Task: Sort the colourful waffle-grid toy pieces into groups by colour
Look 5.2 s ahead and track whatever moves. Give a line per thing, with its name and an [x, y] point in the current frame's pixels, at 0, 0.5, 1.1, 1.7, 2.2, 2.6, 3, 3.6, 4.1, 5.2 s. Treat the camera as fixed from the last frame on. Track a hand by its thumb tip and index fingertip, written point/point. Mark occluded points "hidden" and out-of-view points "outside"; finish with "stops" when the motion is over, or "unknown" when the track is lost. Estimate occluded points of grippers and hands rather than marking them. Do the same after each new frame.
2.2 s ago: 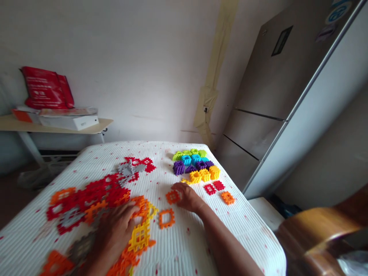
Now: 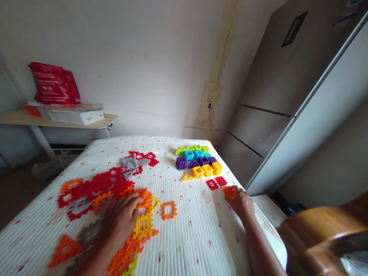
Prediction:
orange square grid piece: hidden hidden [142, 197] [142, 198] [138, 195] [147, 198] [145, 199] [141, 198] [146, 196] [231, 191]
left hand: [139, 207]/[142, 202] [137, 204]/[141, 198] [135, 205]/[139, 201] [136, 207]/[138, 204] [135, 202]/[138, 197] [139, 203]/[140, 191] [140, 205]/[140, 198] [133, 199]/[131, 204] [130, 199]/[133, 202] [134, 198]/[135, 203]
right hand: [229, 196]/[232, 189] [178, 201]/[174, 195] [152, 196]/[146, 189] [156, 199]/[144, 194] [157, 195]/[149, 191] [152, 192]/[149, 188] [149, 196]/[144, 191] [133, 212]/[143, 187] [142, 205]/[149, 182] [229, 193]/[232, 188]

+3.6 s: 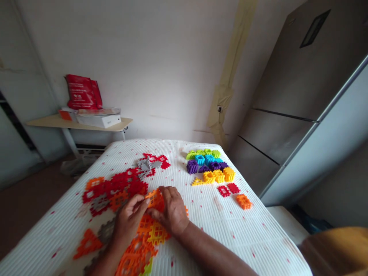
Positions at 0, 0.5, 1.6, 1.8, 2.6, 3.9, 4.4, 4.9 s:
orange square grid piece: [155, 199] [160, 198] [244, 199] stops
orange square frame piece: [180, 217] [180, 217] [180, 217] [180, 217] [185, 216] [224, 207] [234, 203] [235, 203]
left hand: [149, 200]/[146, 205] [147, 199]/[148, 203] [149, 199]/[150, 204] [154, 206]/[154, 206] [179, 209]/[185, 209] unknown
right hand: [148, 212]/[157, 189] [157, 207]/[163, 184] [243, 202]/[245, 197] [243, 202]/[246, 197] [222, 211]/[220, 213] [226, 217]/[224, 215] [237, 213]/[233, 211] [237, 211]/[233, 209]

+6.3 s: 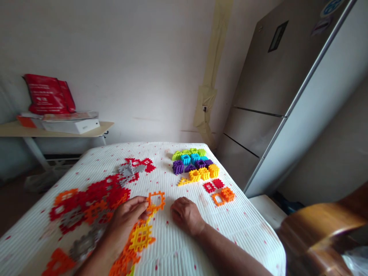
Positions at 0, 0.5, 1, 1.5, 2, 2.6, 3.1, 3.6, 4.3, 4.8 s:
orange square frame piece: [156, 202] [161, 205] [162, 213] [160, 210] [191, 198] [218, 197] stops
left hand: [148, 201]/[147, 202] [156, 207]/[153, 209] [155, 210]/[155, 212] [156, 211]/[154, 215] [158, 213]/[157, 213] [158, 213]/[156, 213] [157, 214]/[156, 214] [158, 213]/[156, 213] [139, 216]/[144, 211] [141, 212]/[148, 208]
right hand: [175, 211]/[173, 216] [171, 211]/[168, 209] [173, 213]/[165, 209] [160, 224]/[165, 207] [194, 207]/[192, 196] [222, 203]/[219, 198] [220, 202]/[216, 199] [220, 203]/[216, 202] [211, 206]/[209, 206] [210, 207]/[208, 211]

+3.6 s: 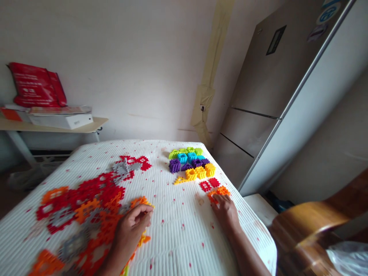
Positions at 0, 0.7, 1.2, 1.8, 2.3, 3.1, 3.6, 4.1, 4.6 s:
orange triangle piece: hidden [139, 207] [141, 203] [151, 205] [149, 208] [202, 204] stops
left hand: [153, 212]/[151, 212] [133, 215]/[139, 210] [136, 211]/[143, 207] [145, 206]/[148, 205] [146, 208]/[148, 206] [124, 199]/[123, 199] [134, 214]/[144, 209] [131, 213]/[136, 207] [132, 213]/[138, 210]
right hand: [215, 202]/[212, 201] [207, 205]/[204, 205] [205, 206]/[203, 210] [158, 220]/[164, 196] [143, 225]/[152, 199] [203, 211]/[201, 200] [200, 208]/[199, 198] [150, 209]/[154, 205] [159, 202]/[156, 200]

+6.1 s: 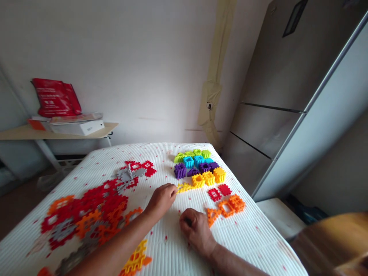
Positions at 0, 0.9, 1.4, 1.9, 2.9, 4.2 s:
red solid square piece: [151, 172] [151, 172] [153, 171] [153, 171] [161, 205] [157, 207]
red square grid piece: [148, 165] [148, 165] [148, 164] [147, 166] [162, 191] [162, 199]
left hand: [172, 192]/[175, 197] [184, 192]/[182, 192] [154, 173]/[152, 167] [154, 174]/[152, 168] [155, 214]/[160, 201] [148, 217]/[160, 206]

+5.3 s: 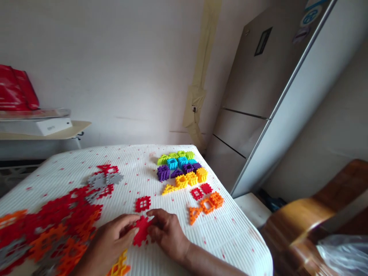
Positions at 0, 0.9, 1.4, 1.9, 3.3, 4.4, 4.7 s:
red solid square piece: [141, 229] [205, 181] [206, 186] stops
red square grid piece: [143, 204] [143, 204] [143, 204] [143, 204] [142, 208] [196, 192] [196, 192]
right hand: [147, 230]/[146, 218] [204, 186]/[206, 180] [208, 189]/[209, 188] [207, 190]/[208, 187] [146, 219]/[153, 201] [198, 195]/[199, 193] [197, 196]/[199, 194]

